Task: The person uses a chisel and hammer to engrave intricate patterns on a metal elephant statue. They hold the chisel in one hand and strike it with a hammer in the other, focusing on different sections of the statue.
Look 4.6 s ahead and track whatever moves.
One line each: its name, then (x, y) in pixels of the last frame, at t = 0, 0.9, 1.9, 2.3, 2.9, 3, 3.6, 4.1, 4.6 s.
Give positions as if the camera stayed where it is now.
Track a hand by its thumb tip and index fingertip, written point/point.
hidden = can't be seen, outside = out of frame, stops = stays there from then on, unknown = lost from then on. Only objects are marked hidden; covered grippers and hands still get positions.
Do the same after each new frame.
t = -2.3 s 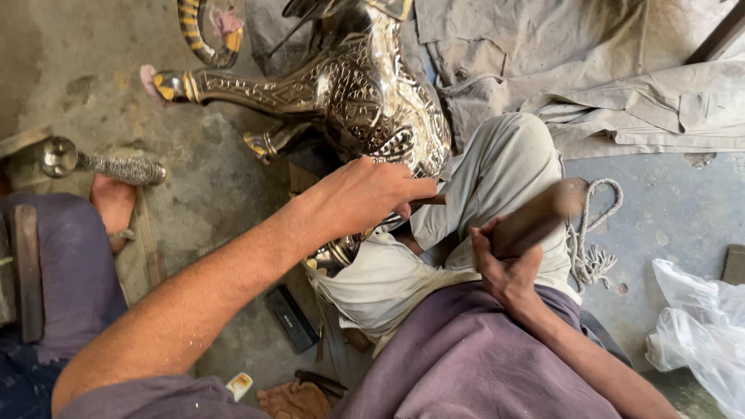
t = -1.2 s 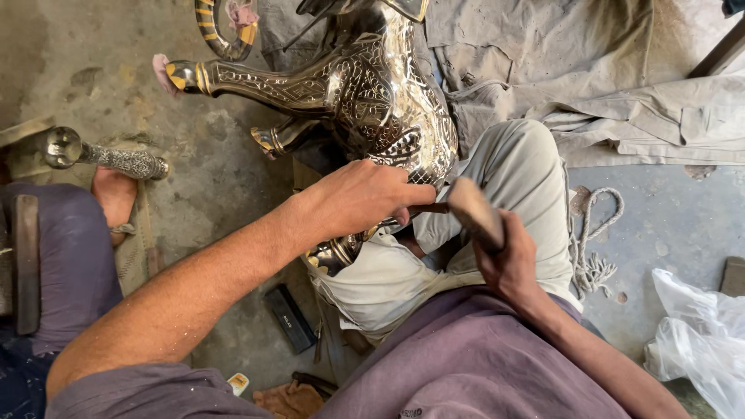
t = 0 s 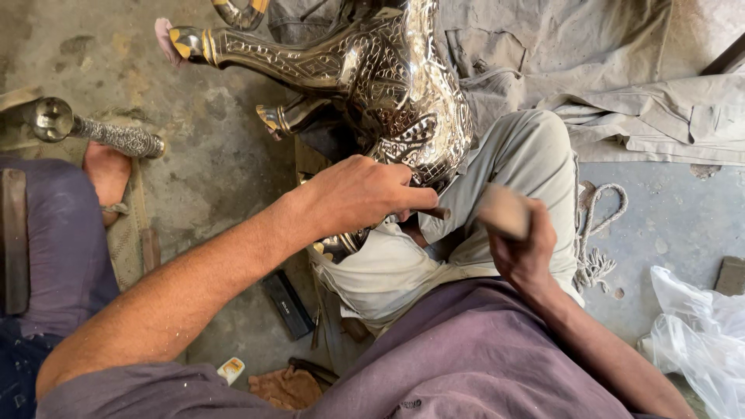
small metal chisel: (432, 211) (428, 206) (418, 205) (410, 202) (403, 204) (406, 201) (396, 199) (395, 194) (296, 173)
wooden stick mallet: (508, 213) (513, 207) (518, 191) (508, 189) (502, 182) (543, 169) (491, 171) (543, 125) (490, 117)
left hand: (403, 208)/(432, 201) (396, 198)/(423, 193) (392, 199)/(413, 193) (383, 198)/(407, 189) (379, 200)/(402, 190) (377, 198)/(401, 191) (371, 199)/(392, 186) (365, 197)/(389, 181) (313, 171)/(308, 167)
right hand: (494, 212)/(504, 202) (519, 203)/(524, 181) (514, 168)/(531, 166) (517, 172)/(523, 164) (520, 171)/(521, 164) (509, 176)/(529, 165) (517, 163)/(512, 146) (484, 158)/(491, 146) (468, 163)/(492, 121)

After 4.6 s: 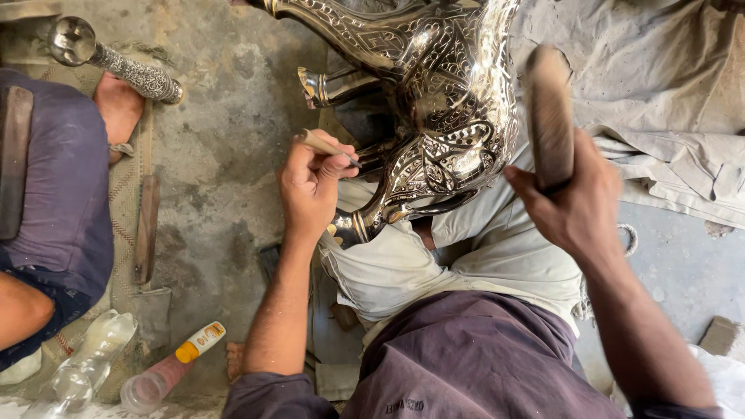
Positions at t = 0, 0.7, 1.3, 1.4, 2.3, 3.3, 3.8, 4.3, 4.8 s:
small metal chisel: (328, 148) (353, 171) (461, 141) (461, 143) (458, 144) (465, 149) (460, 151) (461, 155) (438, 134)
wooden stick mallet: (551, 128) (556, 139) (580, 171) (577, 163) (552, 159) (629, 134) (558, 164) (567, 155) (565, 171)
left hand: (347, 149)/(342, 144) (360, 171)/(358, 161) (462, 169)/(466, 123) (462, 170)/(466, 128) (448, 169)/(456, 138) (456, 172)/(460, 143) (452, 174)/(459, 140) (452, 176)/(459, 146) (449, 157)/(444, 123)
right hand: (513, 173)/(551, 133) (514, 174)/(529, 151) (565, 217)/(600, 172) (572, 214)/(602, 160) (581, 187)/(586, 139) (585, 168)/(612, 139) (588, 192)/(598, 148) (571, 189)/(592, 148) (581, 198)/(594, 170)

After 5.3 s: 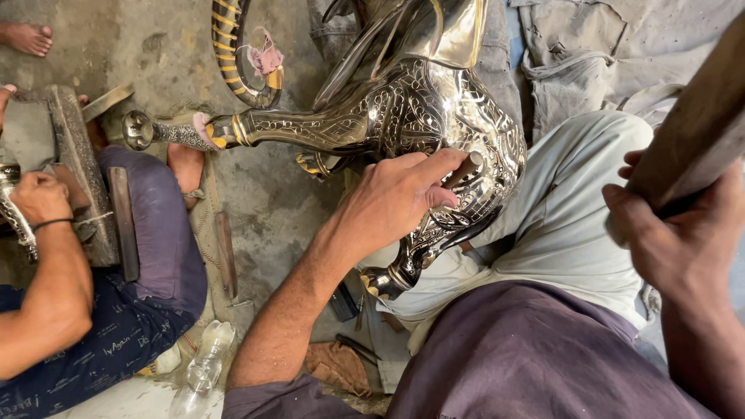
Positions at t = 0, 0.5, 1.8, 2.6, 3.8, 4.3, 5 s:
small metal chisel: (462, 171) (465, 175) (442, 166) (445, 172) (433, 179) (432, 177) (425, 182)
wooden stick mallet: (693, 134) (657, 135) (565, 137) (619, 93) (548, 154) (601, 97) (535, 143)
left hand: (453, 196)/(464, 155) (444, 191)/(463, 164) (441, 194)/(436, 159) (440, 198)/(436, 165) (435, 195)/(435, 166) (435, 201)/(427, 167) (430, 200)/(423, 167)
right hand: (622, 192)/(671, 147) (592, 200)/(634, 148) (610, 174)/(610, 118) (574, 181)/(597, 145) (596, 185)/(598, 139) (591, 169)/(616, 123) (600, 172)/(593, 132)

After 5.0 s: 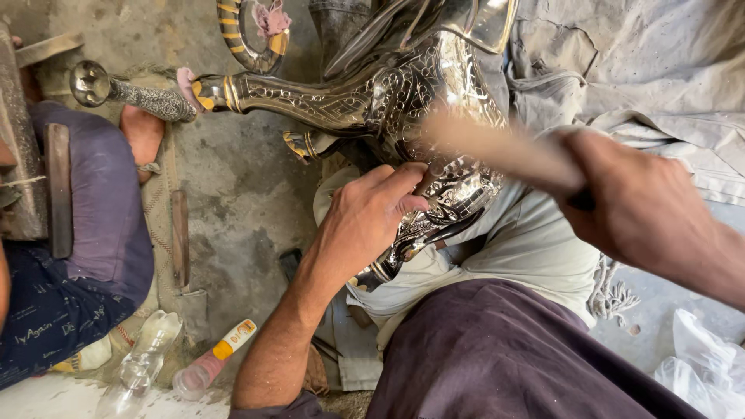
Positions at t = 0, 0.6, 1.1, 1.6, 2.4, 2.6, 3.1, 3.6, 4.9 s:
small metal chisel: (424, 182) (423, 177) (415, 183) (413, 182) (408, 180) (414, 178) (413, 178) (407, 192) (400, 205)
wooden stick mallet: (518, 157) (550, 128) (509, 164) (500, 153) (508, 112) (519, 105) (517, 103) (499, 145) (495, 158)
left hand: (426, 200)/(424, 166) (422, 201)/(419, 170) (424, 197)/(411, 176) (423, 198)/(410, 172) (422, 199)/(408, 186) (422, 198)/(411, 178) (419, 196)/(411, 173) (417, 198)/(405, 190) (416, 204)/(406, 199)
right hand: (573, 189)/(570, 152) (564, 192)/(594, 131) (588, 200)/(588, 156) (569, 177)/(561, 122) (554, 167)/(566, 84) (564, 158)/(572, 74) (577, 145)/(578, 76) (580, 136)/(550, 94) (590, 151)/(551, 99)

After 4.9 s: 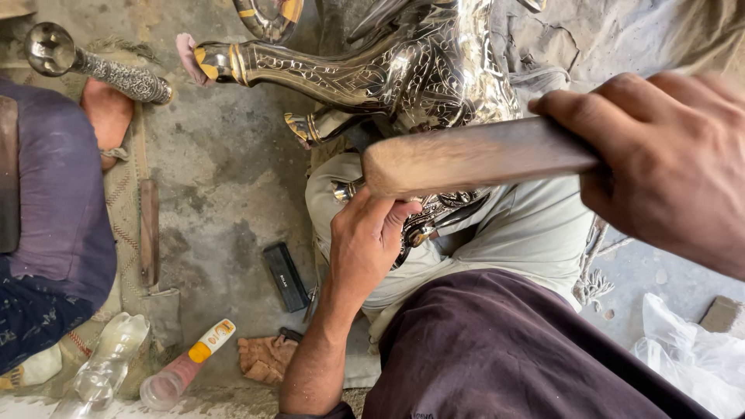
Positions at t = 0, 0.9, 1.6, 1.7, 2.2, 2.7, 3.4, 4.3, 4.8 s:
small metal chisel: (402, 201) hidden (413, 200) (413, 201) (412, 207) (414, 210) hidden (351, 219) (325, 202)
wooden stick mallet: (501, 155) (503, 169) (520, 138) (506, 169) (520, 138) (511, 159) (505, 176) (664, 138) (626, 170)
left hand: (419, 201)/(407, 196) (411, 200)/(405, 182) (418, 209)/(414, 195) (416, 213)/(417, 202) (421, 212)/(413, 197) (421, 217)/(417, 197) (426, 218)/(423, 207) (374, 218)/(366, 212) (330, 200)/(325, 191)
right hand: (593, 150)/(560, 98) (578, 158)/(553, 112) (573, 158)/(563, 98) (595, 157)/(563, 114) (566, 169)/(555, 108) (582, 157)/(554, 116) (594, 169)/(566, 121) (575, 221)/(584, 190) (568, 203)/(593, 171)

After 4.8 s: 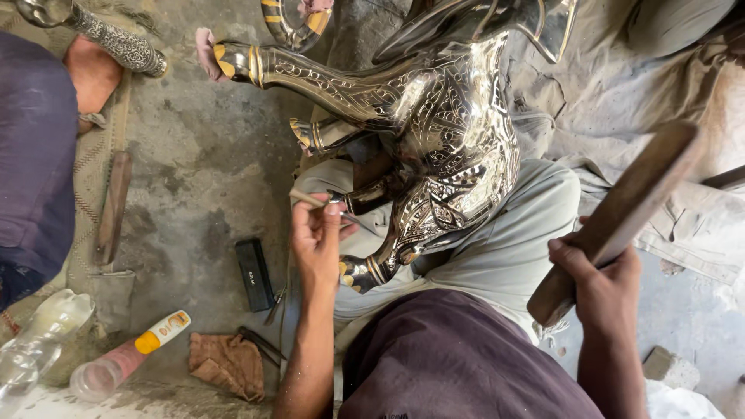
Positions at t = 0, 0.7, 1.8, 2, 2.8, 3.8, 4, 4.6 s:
engraved metal elephant statue: (442, 114) (442, 114) (455, 146) (449, 130) (373, 185) (455, 208) stops
small metal chisel: (326, 207) outside outside (57, 11) hidden (232, 262) (287, 217) (518, 170)
wooden stick mallet: (612, 225) (543, 256) (511, 246) (604, 184) (417, 43) (687, 175) (600, 265) (594, 263)
left hand: (331, 206)/(327, 196) outside outside (46, 15)/(65, 51) (317, 333)/(335, 329) (236, 259)/(225, 252) (293, 213)/(278, 202) (530, 191)/(525, 151)
right hand: (557, 246)/(582, 220) (517, 274)/(504, 248) (493, 277)/(490, 233) (572, 238)/(562, 194) (451, 117)/(427, 47) (615, 227)/(653, 199) (560, 282)/(580, 270) (558, 294)/(579, 283)

